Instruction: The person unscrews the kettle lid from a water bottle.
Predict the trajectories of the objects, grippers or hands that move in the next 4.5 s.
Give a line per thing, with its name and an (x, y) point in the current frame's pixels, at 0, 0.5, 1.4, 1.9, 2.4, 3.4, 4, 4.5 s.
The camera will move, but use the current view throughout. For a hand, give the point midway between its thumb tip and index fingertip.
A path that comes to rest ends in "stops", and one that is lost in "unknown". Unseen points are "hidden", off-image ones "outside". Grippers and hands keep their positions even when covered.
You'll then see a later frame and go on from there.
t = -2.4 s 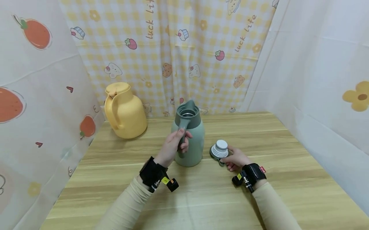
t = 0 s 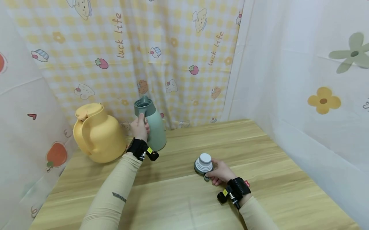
left hand: (141, 118) (143, 117) (144, 117) (144, 116) (143, 117) (129, 128) (146, 159) (146, 161)

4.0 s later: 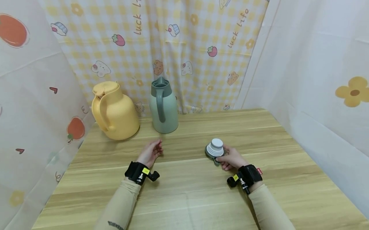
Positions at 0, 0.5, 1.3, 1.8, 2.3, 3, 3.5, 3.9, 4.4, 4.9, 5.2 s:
green and white kettle lid: (215, 149) (215, 148) (196, 131) (192, 121) stops
left hand: (159, 142) (159, 143) (158, 145) (157, 145) (157, 144) (157, 144) (157, 144) (157, 145) (157, 144) (157, 145) (162, 152)
right hand: (218, 153) (217, 152) (197, 134) (193, 125) (193, 125) (194, 124) (193, 125) (193, 125) (195, 125) (203, 141) (210, 150)

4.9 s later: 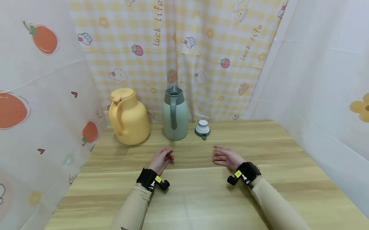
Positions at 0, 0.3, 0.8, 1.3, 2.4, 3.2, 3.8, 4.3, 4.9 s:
left hand: (170, 150) (175, 158) (170, 150) (170, 151) (173, 154) (176, 155) stops
right hand: (214, 148) (222, 157) (229, 148) (227, 149) unknown

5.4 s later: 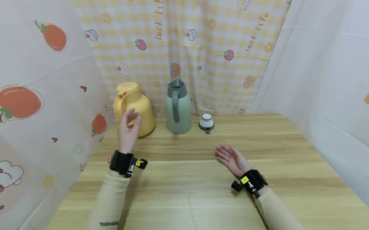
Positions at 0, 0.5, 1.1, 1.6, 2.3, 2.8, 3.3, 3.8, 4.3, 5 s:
yellow thermos kettle: (137, 111) (137, 111) (137, 111) (138, 111) (139, 118) (143, 123) (156, 133) (177, 142) (194, 144) (204, 144)
left hand: (135, 114) (116, 100) (120, 103) (118, 107) (118, 113) (123, 122) (136, 132) (158, 141) (176, 143) (185, 143)
right hand: (224, 146) (225, 147) (223, 146) (224, 146) (224, 147) (224, 147) (224, 146) (224, 146) (223, 146) (222, 137)

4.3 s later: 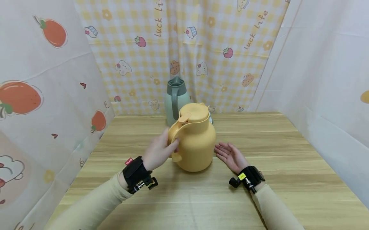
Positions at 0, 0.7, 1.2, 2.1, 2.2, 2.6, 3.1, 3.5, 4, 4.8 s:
yellow thermos kettle: (194, 141) (203, 141) (201, 142) stops
left hand: (175, 140) (184, 139) stops
right hand: (222, 144) (221, 135) (207, 103) (190, 113) stops

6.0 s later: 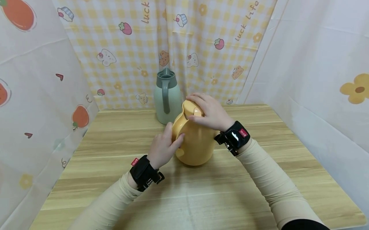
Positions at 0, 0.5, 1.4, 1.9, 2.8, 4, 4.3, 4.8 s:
yellow thermos kettle: (194, 135) (194, 136) (194, 135) (194, 139) (193, 144) (195, 139) stops

